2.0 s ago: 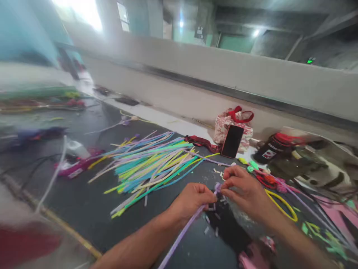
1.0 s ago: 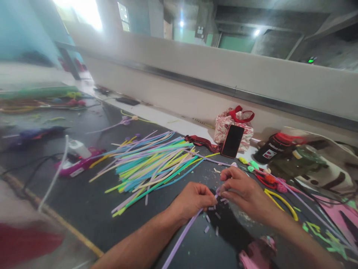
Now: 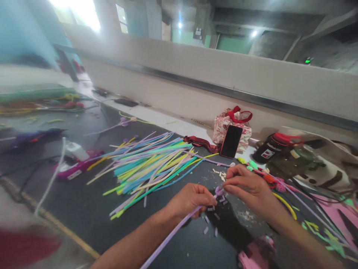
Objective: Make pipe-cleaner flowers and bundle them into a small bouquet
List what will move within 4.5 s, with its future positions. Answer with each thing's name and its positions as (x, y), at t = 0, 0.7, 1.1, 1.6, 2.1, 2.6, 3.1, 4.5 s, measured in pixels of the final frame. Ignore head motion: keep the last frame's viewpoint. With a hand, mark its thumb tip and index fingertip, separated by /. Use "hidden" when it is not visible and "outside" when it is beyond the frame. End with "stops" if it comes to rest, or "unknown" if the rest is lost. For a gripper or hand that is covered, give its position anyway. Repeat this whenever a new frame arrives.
purple pipe-cleaner flower with long stem: (186, 218) (187, 210) (199, 217) (197, 220) (196, 224) (197, 223) (200, 211) (186, 218)
left hand: (217, 202)/(213, 204) (213, 195)/(214, 201) (224, 197)/(213, 204) (224, 198)/(215, 207) (226, 199)/(219, 208) (225, 198)/(221, 206) (216, 192)/(217, 200) (208, 181)/(210, 188)
right hand: (227, 188)/(222, 191) (234, 177)/(227, 178) (224, 198)/(215, 178) (222, 195)/(216, 189) (223, 190)/(217, 190) (222, 188)/(218, 190) (232, 177)/(228, 178) (234, 192)/(230, 193)

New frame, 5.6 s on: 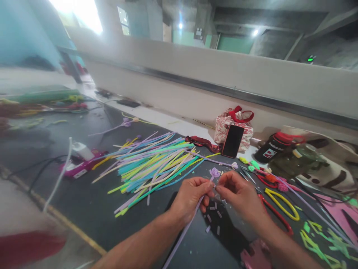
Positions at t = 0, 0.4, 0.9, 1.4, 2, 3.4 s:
short purple pipe-cleaner piece: (215, 188) (214, 183) (214, 183) (228, 192) (222, 196) (216, 190)
left hand: (215, 182)/(212, 188) (212, 180)/(209, 189) (212, 179)/(209, 191) (214, 188)/(212, 196) (217, 196)/(216, 203) (217, 184)/(214, 192)
right hand: (217, 187)/(220, 186) (215, 183)/(214, 188) (215, 181)/(218, 190) (235, 193)/(234, 198) (229, 197)/(226, 201) (222, 191)/(220, 194)

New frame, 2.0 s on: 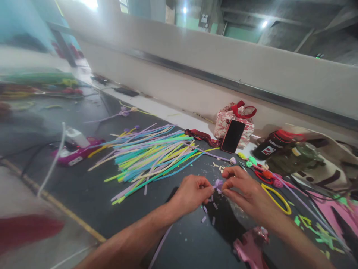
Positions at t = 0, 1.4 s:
short purple pipe-cleaner piece: (220, 189) (214, 183)
left hand: (215, 189)/(213, 196) (215, 177)/(212, 185)
right hand: (226, 191)/(224, 194) (220, 184)/(218, 188)

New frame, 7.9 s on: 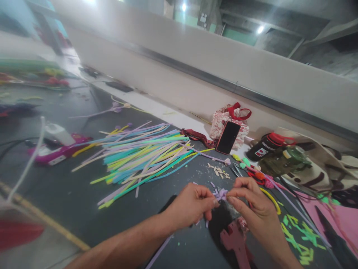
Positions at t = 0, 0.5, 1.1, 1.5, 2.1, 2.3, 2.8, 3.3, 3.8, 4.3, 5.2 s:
purple pipe-cleaner flower with long stem: (190, 219) (189, 219) (190, 219) (191, 216) (200, 209) (202, 210) (203, 211) (198, 219) (198, 223) (200, 222) (203, 218)
left hand: (221, 202)/(217, 212) (220, 203)/(220, 212) (219, 202)/(221, 212) (219, 198)/(218, 207) (215, 197)/(218, 199) (215, 199)/(219, 199) (215, 200)/(218, 202) (221, 201)/(221, 212) (220, 211)/(222, 222) (220, 209)/(221, 220) (218, 203)/(217, 215)
right hand: (232, 198)/(228, 201) (229, 196)/(226, 200) (230, 196)/(225, 200) (234, 194)/(225, 189) (230, 212)/(226, 178) (228, 208)/(224, 186) (227, 200)/(222, 194) (239, 219)/(227, 183) (230, 227)/(222, 201) (228, 221)/(222, 200) (227, 215)/(221, 197)

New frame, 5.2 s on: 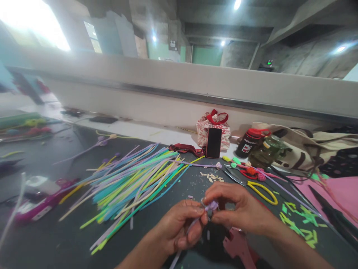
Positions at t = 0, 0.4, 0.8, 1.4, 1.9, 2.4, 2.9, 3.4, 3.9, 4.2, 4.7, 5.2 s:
purple pipe-cleaner flower with long stem: (191, 230) (191, 224) (191, 223) (192, 223) (186, 224) (177, 226) (180, 225) (183, 223) (183, 220) (184, 221) (190, 217) (192, 219)
short cream pipe-cleaner piece: hidden hidden hidden hidden hidden hidden hidden hidden hidden (211, 175) (203, 184) (193, 193)
left hand: (205, 211)/(207, 223) (208, 207)/(207, 216) (205, 206)/(207, 209) (204, 208)/(208, 210) (205, 203)/(206, 211) (195, 194)/(193, 198) (193, 188)/(190, 192) (194, 191)/(190, 196) (194, 191)/(190, 199) (195, 191)/(191, 200) (190, 185)/(190, 193) (189, 184)/(189, 192)
right hand: (213, 220)/(204, 205) (226, 207)/(217, 187) (213, 215)/(208, 191) (212, 207)/(207, 197) (231, 195)/(226, 189) (250, 210)/(254, 223) (258, 205)/(265, 221) (215, 175)/(210, 173) (211, 175)/(210, 178) (215, 175)/(214, 175) (204, 189)/(198, 185) (193, 196)/(188, 190)

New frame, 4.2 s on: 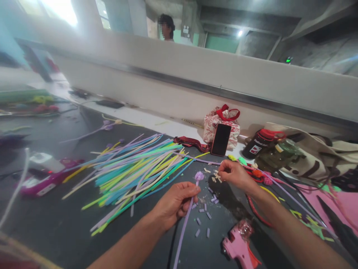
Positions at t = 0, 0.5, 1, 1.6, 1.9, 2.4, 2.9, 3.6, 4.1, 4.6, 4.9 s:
purple pipe-cleaner flower with long stem: (187, 217) (193, 213) (195, 216) (198, 216) (197, 221) (195, 223) (205, 213) (198, 217) (172, 216) (180, 216) (179, 223)
short cream pipe-cleaner piece: (216, 173) (209, 182) (199, 190) (211, 176) (213, 183) (195, 212) (206, 201) (196, 208) (207, 202) (215, 199) (214, 199)
left hand: (200, 188)/(195, 197) (196, 181)/(194, 189) (195, 180)/(194, 188) (197, 184)/(193, 197) (200, 189)/(196, 204) (201, 190)/(199, 200) (196, 192)/(201, 189) (193, 180)/(196, 181) (191, 181)/(194, 183) (196, 185)/(196, 187) (203, 189)/(200, 194)
right hand: (220, 174)/(219, 174) (210, 188)/(204, 182) (199, 194)/(193, 186) (210, 184)/(206, 176) (213, 189)/(212, 188) (196, 212)/(195, 220) (208, 201)/(208, 209) (198, 207)/(199, 216) (208, 204)/(210, 211) (217, 201)/(212, 197) (217, 199)/(216, 204)

